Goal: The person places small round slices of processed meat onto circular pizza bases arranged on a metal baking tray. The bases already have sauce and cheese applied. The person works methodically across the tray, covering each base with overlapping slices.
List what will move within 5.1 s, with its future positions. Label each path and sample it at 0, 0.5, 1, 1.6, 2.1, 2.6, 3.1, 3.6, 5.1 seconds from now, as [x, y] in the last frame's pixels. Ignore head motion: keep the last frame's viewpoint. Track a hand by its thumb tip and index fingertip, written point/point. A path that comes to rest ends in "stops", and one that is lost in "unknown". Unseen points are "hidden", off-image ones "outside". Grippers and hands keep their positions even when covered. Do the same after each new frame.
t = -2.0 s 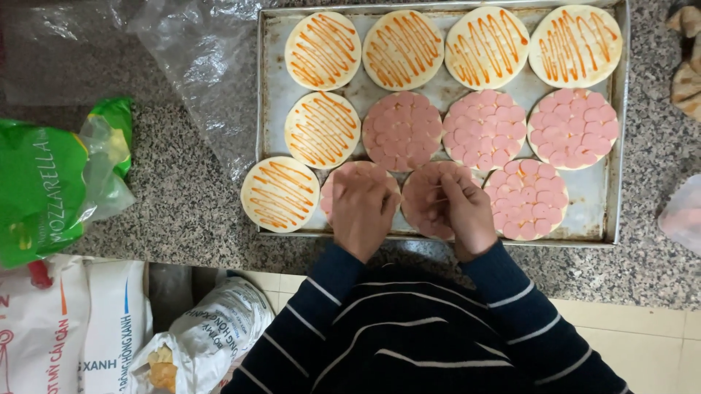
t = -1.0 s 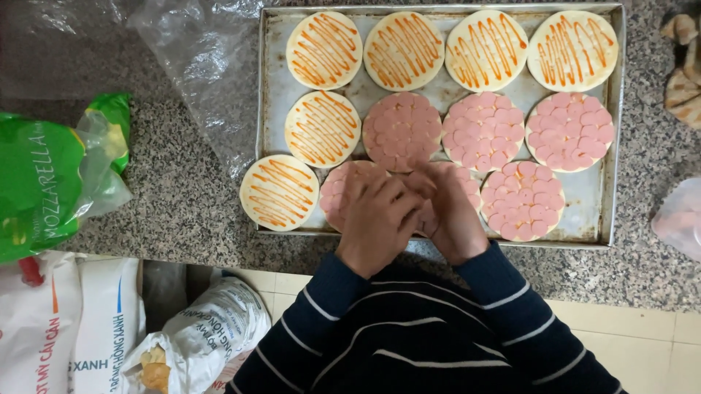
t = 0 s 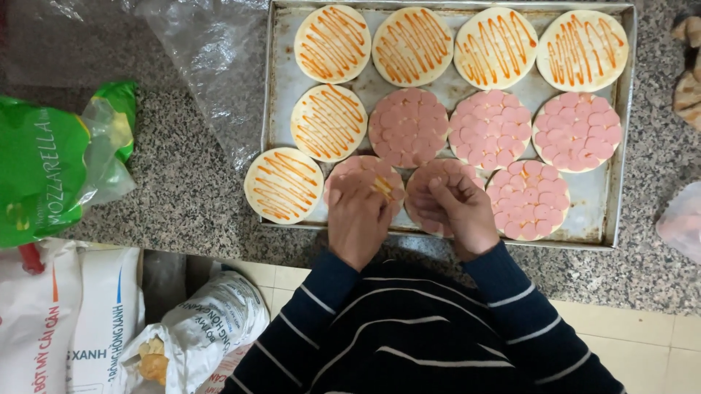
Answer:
small stack of pink meat slices: [432, 196] [430, 197] [415, 196] [413, 196] [419, 198] [415, 197] [403, 206] [401, 206] hidden
left hand: [393, 203]/[384, 209] [390, 200]/[379, 207] [407, 190]/[406, 184] [411, 194]/[404, 188] [405, 181]/[406, 188] [401, 188]/[400, 195] [400, 192]/[389, 209] [399, 205]/[393, 203] [371, 227]/[369, 222]
right hand: [431, 182]/[433, 186] [430, 186]/[432, 188] [416, 189]/[412, 187] [412, 189]/[406, 182] [419, 189]/[416, 188] [421, 183]/[404, 184] [402, 204]/[402, 199] [402, 206]/[403, 201] [425, 194]/[414, 196]

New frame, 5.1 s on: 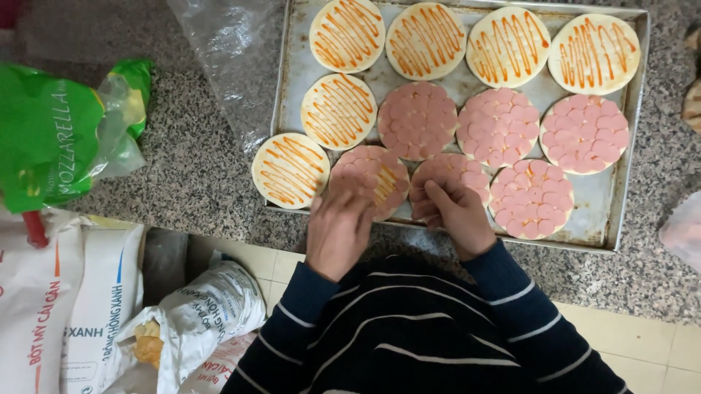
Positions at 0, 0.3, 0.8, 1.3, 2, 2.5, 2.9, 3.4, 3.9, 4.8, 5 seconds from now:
handful of pink meat slices: hidden hidden hidden hidden hidden hidden outside outside [610, 221] [447, 208] [445, 206]
left hand: [372, 213]/[370, 208] [379, 225]/[383, 219] [400, 207]/[407, 203] [604, 242]/[600, 237] outside outside outside outside [673, 228]/[688, 214] [404, 175]/[401, 172] [367, 167]/[364, 164]
right hand: [428, 185]/[416, 187] [432, 188]/[424, 190] [470, 202]/[460, 207] outside outside [669, 251]/outside outside outside [636, 202]/[598, 204] [441, 194]/[437, 208] [443, 186]/[438, 199]

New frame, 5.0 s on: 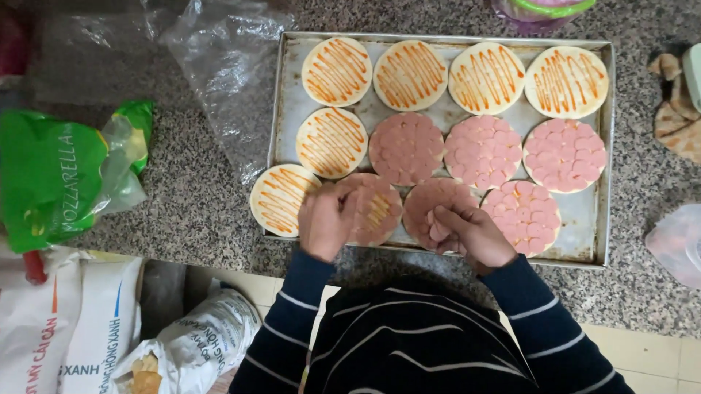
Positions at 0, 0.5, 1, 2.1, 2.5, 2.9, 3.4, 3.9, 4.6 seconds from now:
handful of pink meat slices: [440, 228] [434, 225] [426, 222] [429, 229] [428, 223] [424, 219] [418, 225] [423, 222] [420, 227]
left hand: [363, 194]/[360, 190] [381, 194]/[373, 194] [413, 210]/[407, 208] [379, 203]/[372, 201] [381, 203]/[370, 213] [382, 202]/[372, 206] [411, 214]/[407, 214] [366, 206]/[363, 202] [377, 216]/[369, 214]
right hand: [437, 209]/[433, 221] [431, 213]/[428, 214] [427, 207]/[420, 212] [426, 214]/[424, 223] [430, 209]/[418, 214] [428, 215]/[413, 209] [419, 217]/[415, 216] stops

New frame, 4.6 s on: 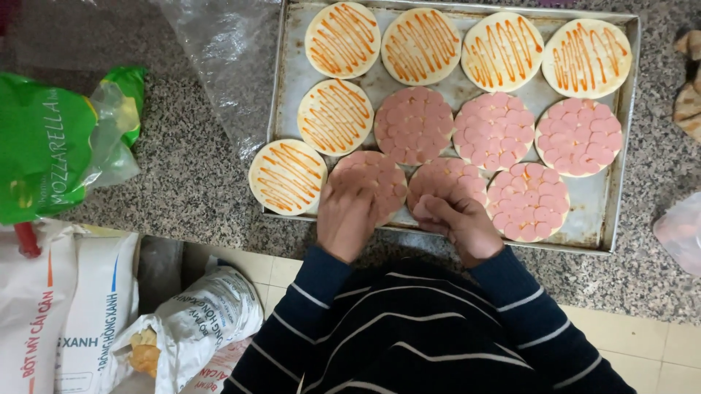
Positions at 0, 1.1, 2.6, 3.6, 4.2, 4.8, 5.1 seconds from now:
handful of pink meat slices: [425, 209] [408, 224] [472, 238] [553, 204] [583, 204] [569, 204] [553, 207]
left hand: [380, 197]/[372, 194] [395, 221]/[394, 214] [485, 267]/[486, 261] [558, 223]/[559, 215] [540, 181]/[535, 180] [539, 172]/[530, 170] [560, 198]/[556, 191]
right hand: [427, 200]/[424, 198] [409, 209]/[406, 208] [472, 229]/[463, 228] [556, 190]/[545, 190] [595, 192]/[581, 192] [585, 192]/[564, 189] [569, 194]/[546, 188]

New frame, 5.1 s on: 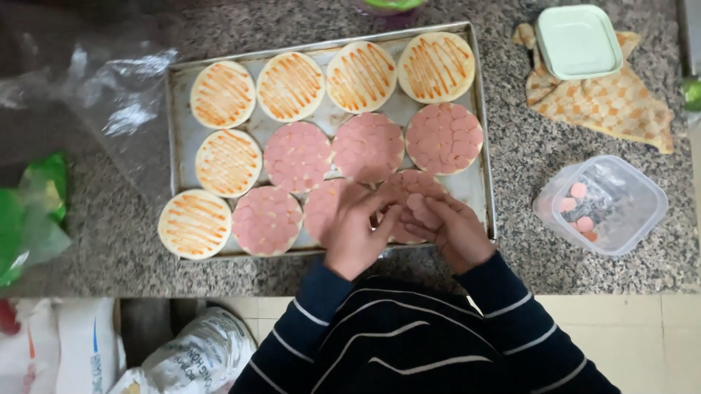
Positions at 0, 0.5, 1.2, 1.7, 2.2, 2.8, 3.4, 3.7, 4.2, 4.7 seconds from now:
handful of pink meat slices: [422, 210] [348, 242] [247, 203] [249, 162] [249, 162] [232, 171] [244, 168] [253, 168] [244, 166] [239, 170]
round pink meat slice: hidden [340, 236] hidden hidden hidden [224, 136] stops
round pink meat slice: hidden hidden hidden hidden hidden [229, 167] [225, 153] stops
left hand: [398, 206]/[396, 200] [324, 245]/[321, 238] [166, 172]/[168, 172] [220, 136]/[220, 140] [218, 132]/[213, 138] [211, 160]/[212, 158] [215, 146]/[216, 147] [213, 146]/[211, 151] [208, 143]/[200, 150] [208, 162]/[204, 161]
right hand: [427, 197]/[417, 193] [344, 235]/[346, 233] [243, 192]/[246, 190] [246, 157]/[250, 151] [243, 158]/[249, 156] [227, 167]/[230, 159] [242, 161]/[245, 157] [252, 162]/[254, 158] [244, 157]/[245, 153] [236, 160]/[238, 157]

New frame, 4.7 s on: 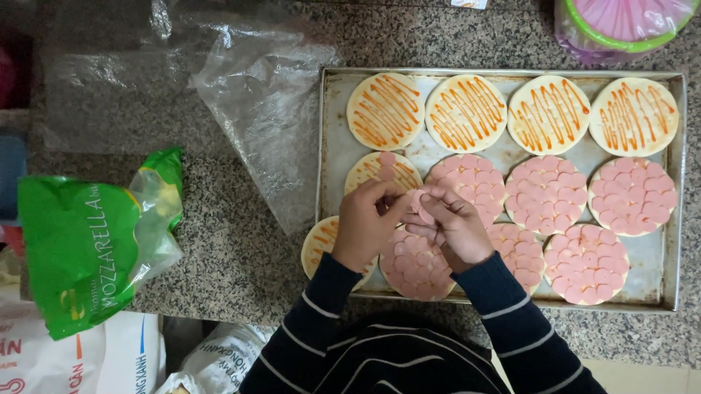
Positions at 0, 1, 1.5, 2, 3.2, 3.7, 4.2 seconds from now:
handful of pink meat slices: [421, 206] [426, 212] [416, 220] [426, 229] [427, 226] [426, 225] [423, 233]
round pink meat slice: [413, 199] [385, 187] stops
left hand: [408, 200]/[402, 197] [383, 186]/[373, 193] [407, 213]/[404, 207] [374, 202]/[370, 205] [422, 228]/[421, 219] [420, 230]/[417, 222] [418, 231]/[411, 227]
right hand: [423, 195]/[417, 189] [429, 203]/[423, 194] [415, 213]/[409, 201] [420, 216]/[418, 209] [434, 205]/[427, 206] [432, 212]/[417, 192] [423, 221]/[409, 200]

